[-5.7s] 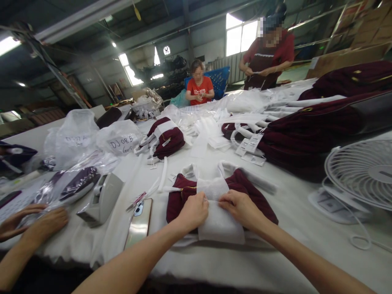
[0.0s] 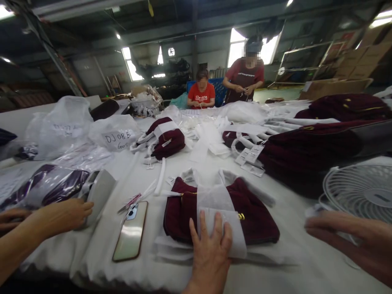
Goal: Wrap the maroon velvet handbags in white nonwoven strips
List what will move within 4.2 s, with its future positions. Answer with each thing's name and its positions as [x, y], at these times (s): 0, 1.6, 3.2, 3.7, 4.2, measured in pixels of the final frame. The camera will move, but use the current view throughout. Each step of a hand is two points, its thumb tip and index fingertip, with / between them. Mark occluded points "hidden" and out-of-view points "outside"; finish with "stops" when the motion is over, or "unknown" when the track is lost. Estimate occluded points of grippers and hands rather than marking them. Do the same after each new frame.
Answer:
left hand: [229, 247]/[227, 224] [232, 238]/[229, 222] unknown
right hand: [298, 237]/[295, 231] [208, 194]/[210, 188] outside unknown

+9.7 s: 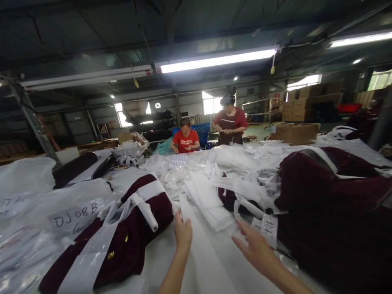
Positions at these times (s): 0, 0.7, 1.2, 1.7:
stack of white nonwoven strips: [207, 203] [211, 198] [205, 217] [204, 217]
left hand: [188, 219]/[181, 209] [190, 210]/[190, 208] [195, 213]/[196, 212] [189, 212]/[190, 212]
right hand: [234, 236]/[233, 220] [224, 209]/[222, 204] [228, 221]/[225, 218] [231, 237]/[225, 225]

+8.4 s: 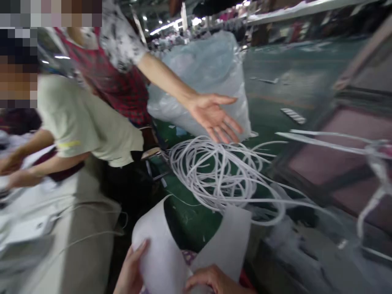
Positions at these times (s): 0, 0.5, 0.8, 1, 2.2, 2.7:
long white nonwoven strip: [175, 265] outside outside outside outside outside

